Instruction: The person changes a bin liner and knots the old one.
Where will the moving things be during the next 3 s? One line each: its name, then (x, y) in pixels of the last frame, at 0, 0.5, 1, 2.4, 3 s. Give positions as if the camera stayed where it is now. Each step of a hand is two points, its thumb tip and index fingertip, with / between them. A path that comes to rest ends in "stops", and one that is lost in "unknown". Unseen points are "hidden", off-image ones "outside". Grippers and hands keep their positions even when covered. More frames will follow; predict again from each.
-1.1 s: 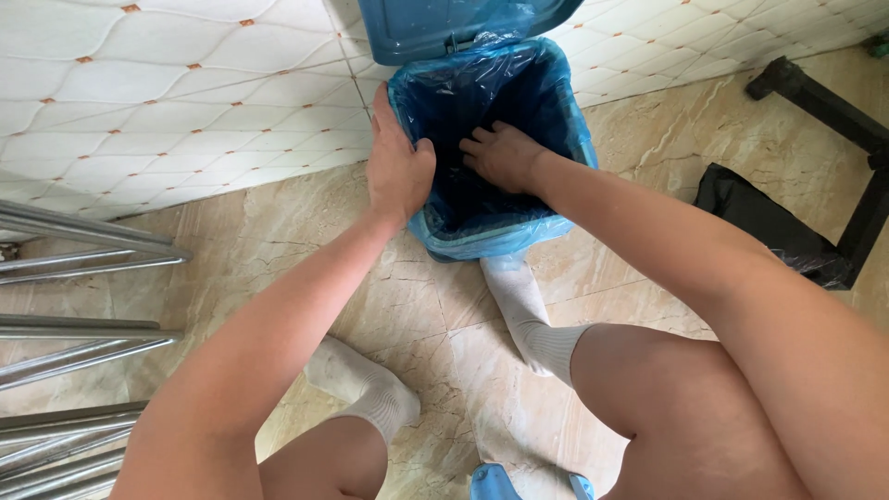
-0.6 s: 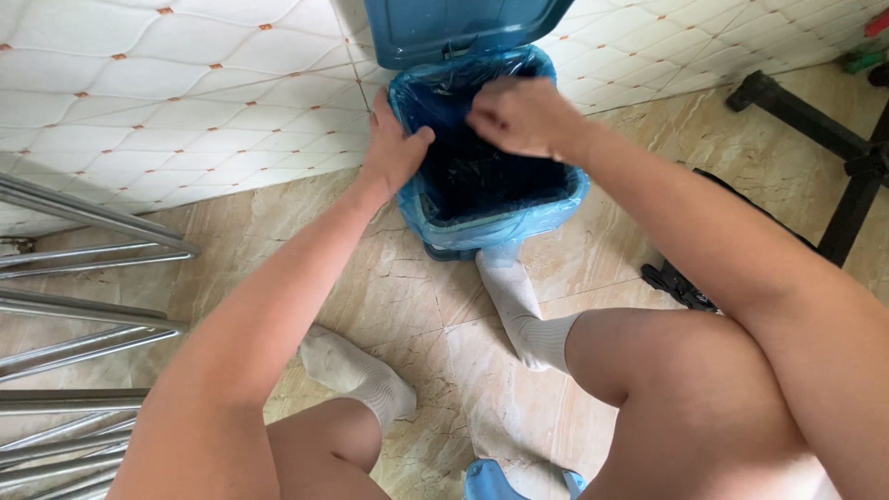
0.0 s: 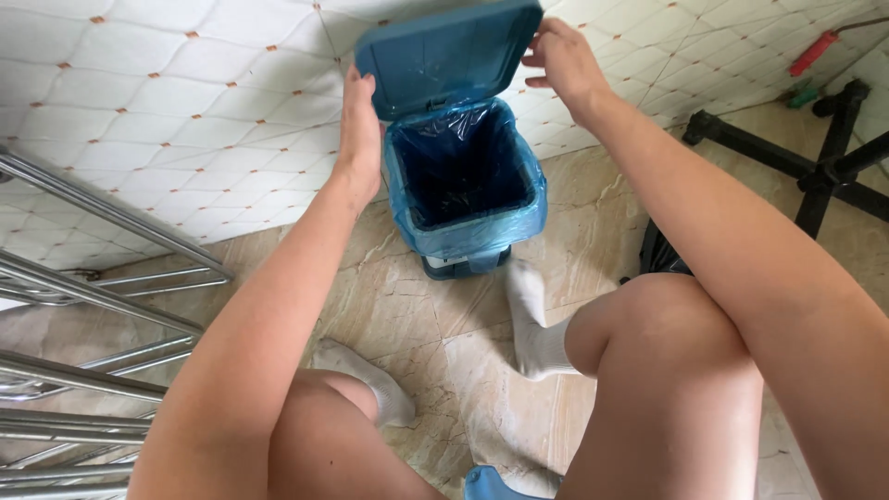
teal pedal bin lid: (444, 58) (462, 140) (457, 175) (456, 176) (469, 186)
left hand: (370, 78)/(363, 52) (365, 150)/(384, 156) (396, 207)/(402, 218) (452, 223)/(391, 195) (699, 270)/(682, 214)
right hand: (545, 44)/(522, 26) (553, 132)/(529, 125) (543, 202)/(520, 182) (524, 202)/(531, 192) (690, 258)/(686, 256)

